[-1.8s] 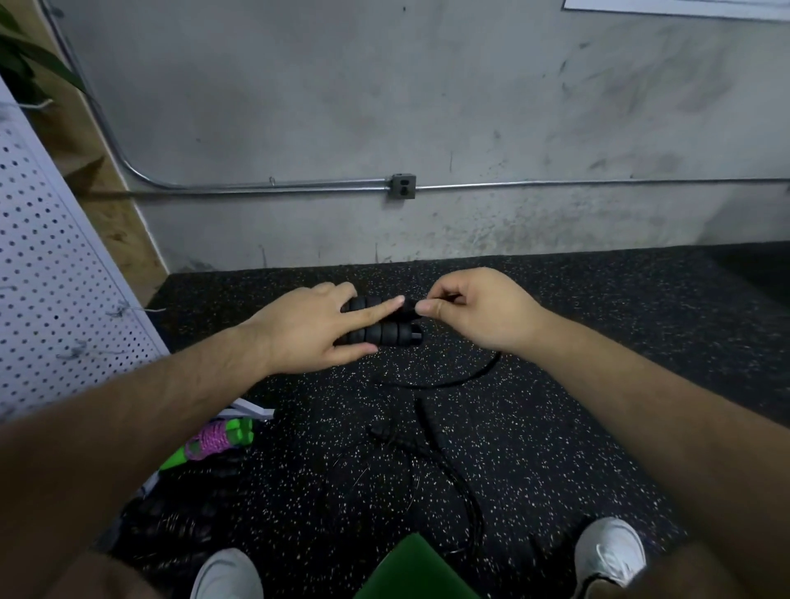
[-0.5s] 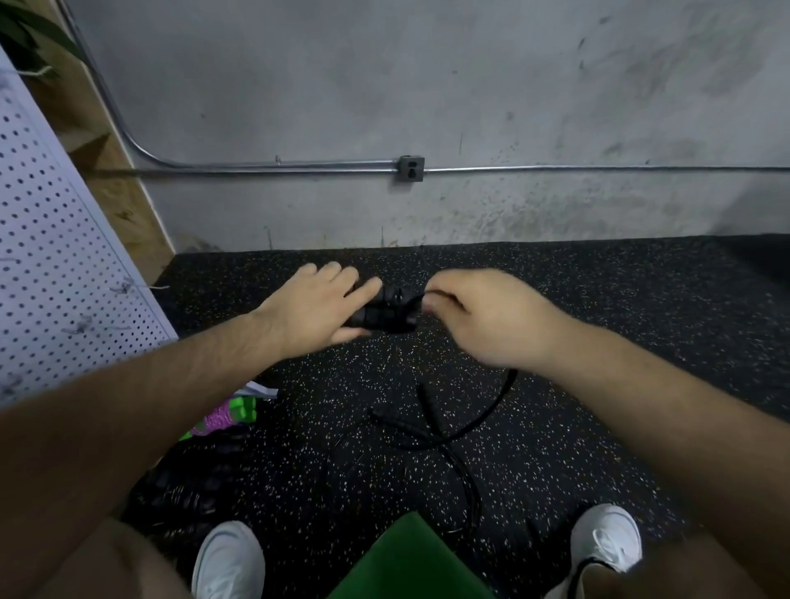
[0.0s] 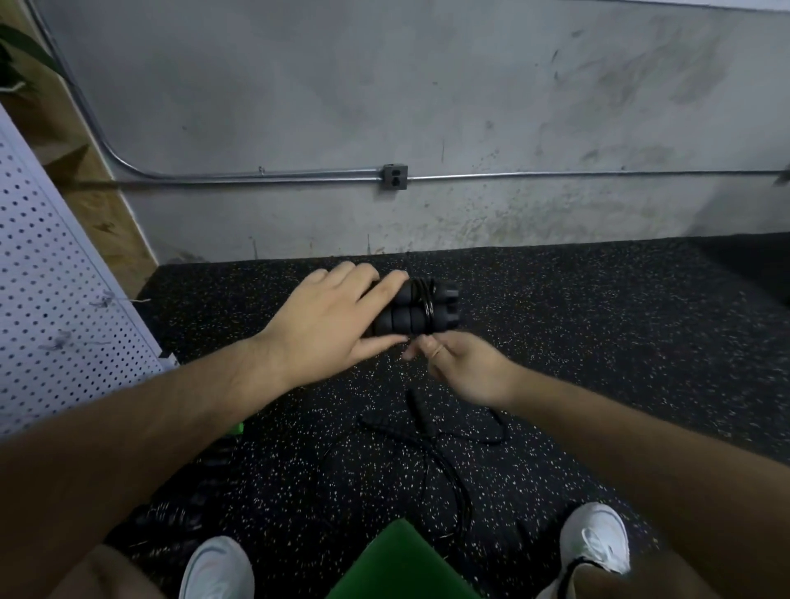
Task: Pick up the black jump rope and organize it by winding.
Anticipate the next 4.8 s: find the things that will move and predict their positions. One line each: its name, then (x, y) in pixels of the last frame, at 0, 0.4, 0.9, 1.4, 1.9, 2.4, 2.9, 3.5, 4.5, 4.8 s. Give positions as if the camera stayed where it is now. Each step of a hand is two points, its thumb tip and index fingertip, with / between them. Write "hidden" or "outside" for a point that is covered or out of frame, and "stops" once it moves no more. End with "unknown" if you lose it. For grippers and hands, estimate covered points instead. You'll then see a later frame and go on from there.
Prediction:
black jump rope with foam handles: (407, 309) (383, 314) (428, 331) (382, 306) (442, 338) (391, 284) (420, 355) (418, 291) (467, 299) (403, 282)
left hand: (399, 334)/(390, 269) (373, 331)/(373, 276) (420, 356)/(417, 286) (373, 326)/(371, 267) (427, 367)/(433, 295) (374, 311)/(387, 247) (394, 370)/(419, 319) (400, 326)/(401, 273) (432, 342)/(435, 271) (360, 312)/(379, 259)
right hand: (424, 344)/(417, 366) (415, 333)/(425, 354) (428, 316)/(437, 319) (397, 361)/(412, 383) (449, 294)/(447, 296) (407, 337)/(419, 368) (435, 295)/(432, 305) (406, 337)/(395, 370) (440, 327)/(451, 353) (385, 365)/(398, 390)

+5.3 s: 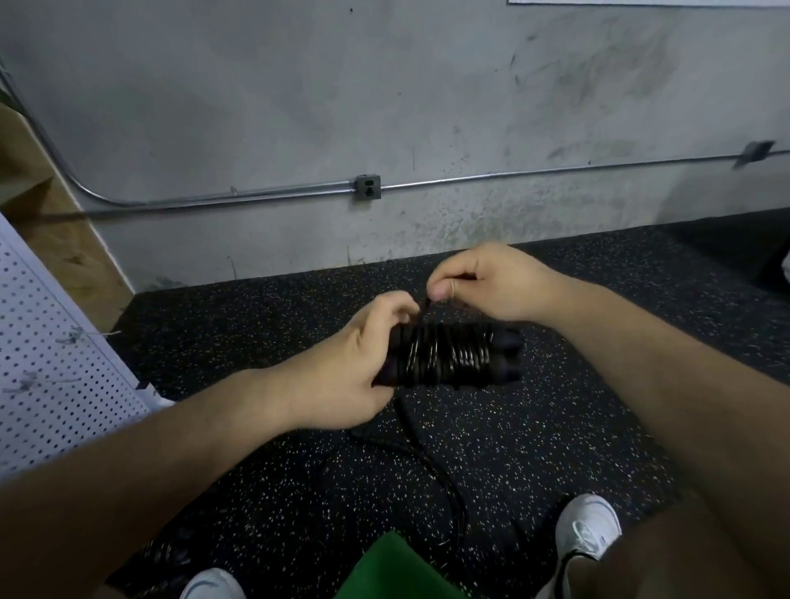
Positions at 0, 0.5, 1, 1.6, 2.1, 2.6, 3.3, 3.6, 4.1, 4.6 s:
black jump rope with foam handles: (442, 354) (349, 246) (355, 282) (363, 268) (373, 267) (376, 268) (374, 264) stops
left hand: (396, 378)/(421, 307) (369, 275)/(348, 258) (360, 300)/(361, 242) (344, 299)/(352, 244) (354, 300)/(356, 248) (359, 295)/(356, 247) (355, 303)/(352, 248) (364, 303)/(357, 241) (361, 313)/(359, 236) (367, 294)/(362, 237)
right hand: (428, 292)/(427, 298) (342, 330)/(344, 286) (375, 271)/(366, 216) (412, 297)/(396, 284) (384, 322)/(389, 308) (383, 323)/(383, 309) (382, 311)/(393, 318) (397, 304)/(405, 311) (396, 292)/(392, 296) (398, 296)/(382, 283)

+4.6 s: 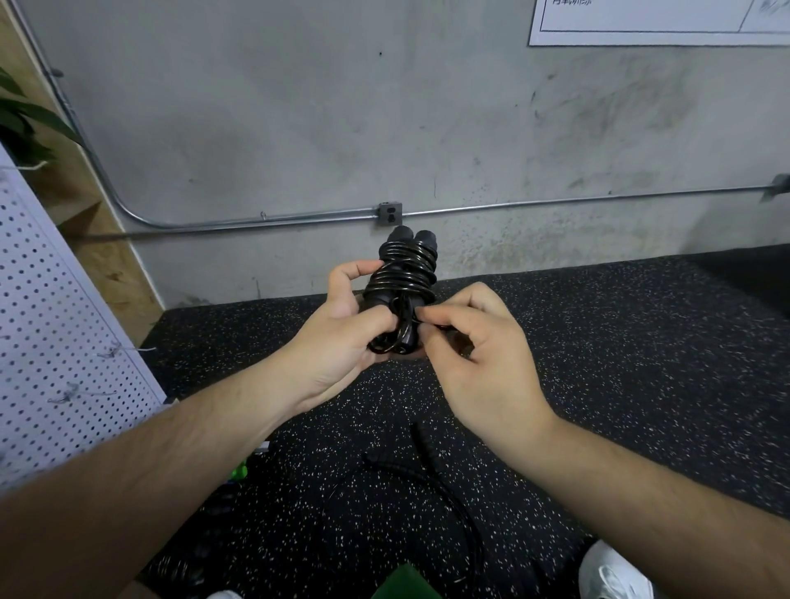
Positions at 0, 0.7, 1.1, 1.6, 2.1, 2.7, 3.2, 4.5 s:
black jump rope with foam handles: (401, 290) (392, 299) (393, 287) (404, 299) (403, 305) (393, 314) (417, 346) (211, 447)
left hand: (394, 324)/(392, 270) (389, 329)/(381, 279) (408, 322)/(387, 267) (405, 350)/(411, 278) (408, 354)/(416, 286) (395, 306)/(408, 281) (400, 337)/(410, 315) (209, 469)/(195, 413)
right hand: (425, 327)/(410, 314) (412, 328)/(395, 321) (408, 325)/(393, 321) (404, 323)/(403, 317) (400, 321)/(409, 323) (413, 318)/(428, 315) (431, 282)/(438, 280) (214, 464)/(230, 427)

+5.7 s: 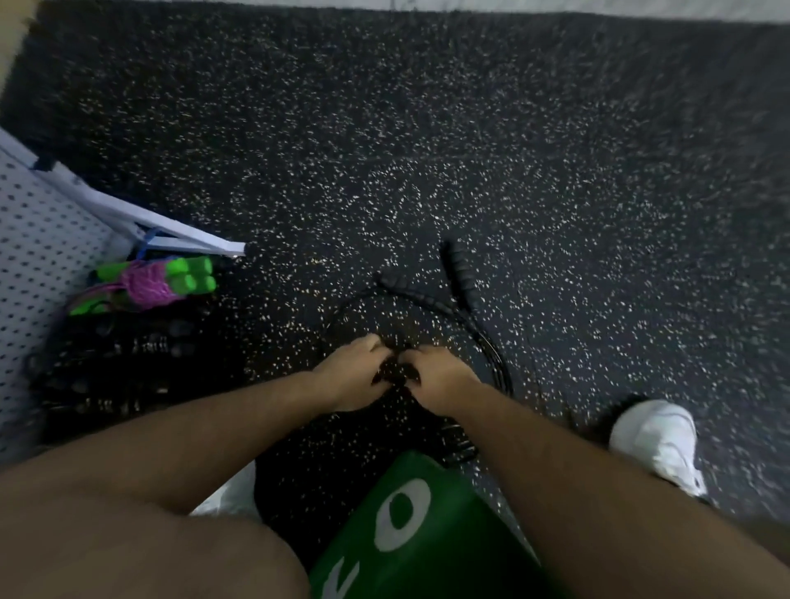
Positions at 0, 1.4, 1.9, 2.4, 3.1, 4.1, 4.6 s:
black jump rope with foam handles: (438, 321) (759, 511) outside (695, 317) (701, 274) (758, 35) outside
right hand: (409, 381)/(401, 359) outside unknown

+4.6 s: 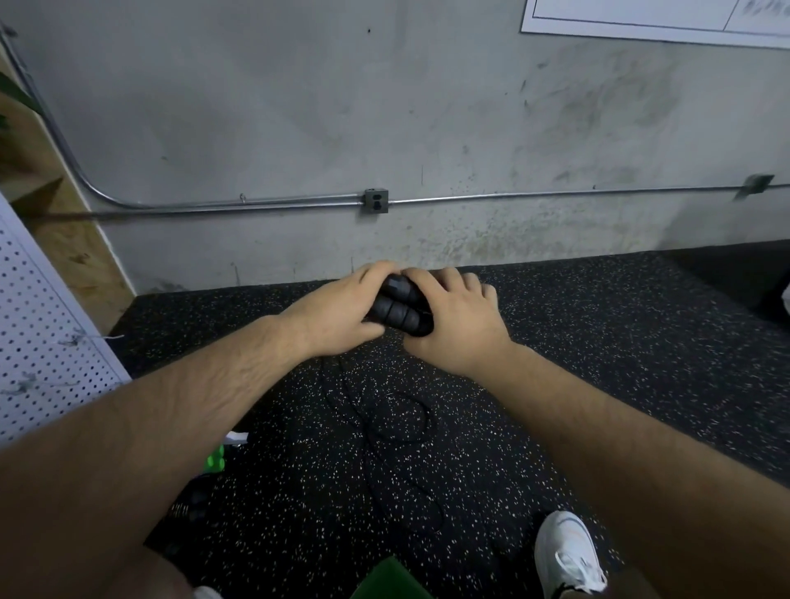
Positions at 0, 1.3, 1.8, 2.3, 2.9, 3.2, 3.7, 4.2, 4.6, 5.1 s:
black jump rope with foam handles: (400, 306) (390, 295) (352, 278) (330, 325) (354, 332) (368, 345) (374, 292) (347, 343) (402, 351) (364, 309)
left hand: (381, 322)/(400, 265) (394, 315)/(411, 258) (349, 299)/(358, 237) (322, 342)/(347, 281) (348, 352)/(352, 280) (362, 369)/(362, 310) (369, 319)/(346, 262) (345, 365)/(344, 308) (395, 384)/(393, 322) (364, 336)/(348, 278)
right hand: (408, 335)/(409, 274) (362, 349)/(382, 323) (286, 349)/(287, 361) (380, 319)/(385, 338) (389, 323)/(390, 324) (404, 297)/(394, 296) (385, 337)/(369, 356) (388, 309)/(391, 323) (427, 318)/(421, 327) (371, 371)/(381, 397)

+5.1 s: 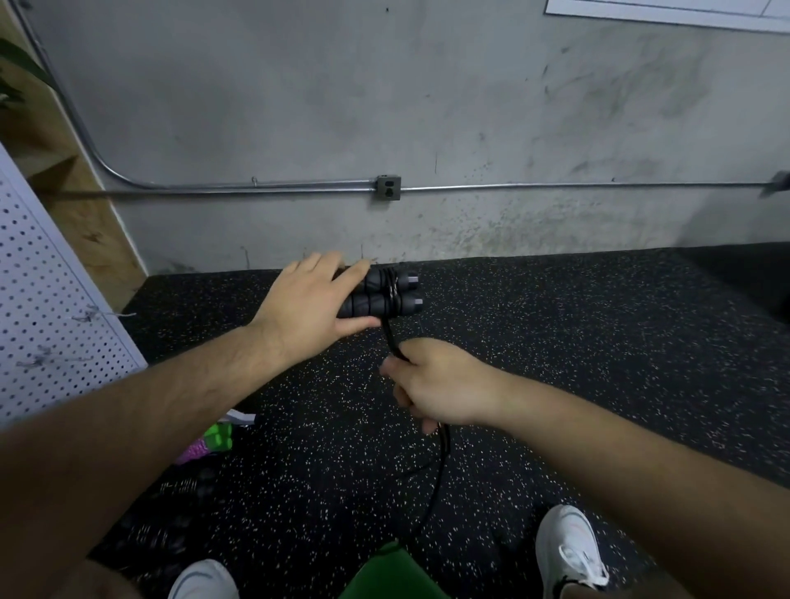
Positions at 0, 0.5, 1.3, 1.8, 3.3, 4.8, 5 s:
black jump rope with foam handles: (377, 294) (422, 362) (384, 293) (417, 354) (427, 303) (386, 309) (391, 328)
left hand: (375, 322)/(360, 263) (415, 392)/(420, 327) (380, 322)/(376, 260) (402, 377)/(422, 311) (398, 337)/(407, 272) (360, 330)/(370, 273) (364, 348)/(384, 297)
right hand: (382, 357)/(391, 384) (439, 300)/(440, 308) (397, 342)/(406, 364) (442, 283)/(444, 293) (421, 341)/(407, 368) (388, 393)/(403, 422) (417, 330)/(421, 343)

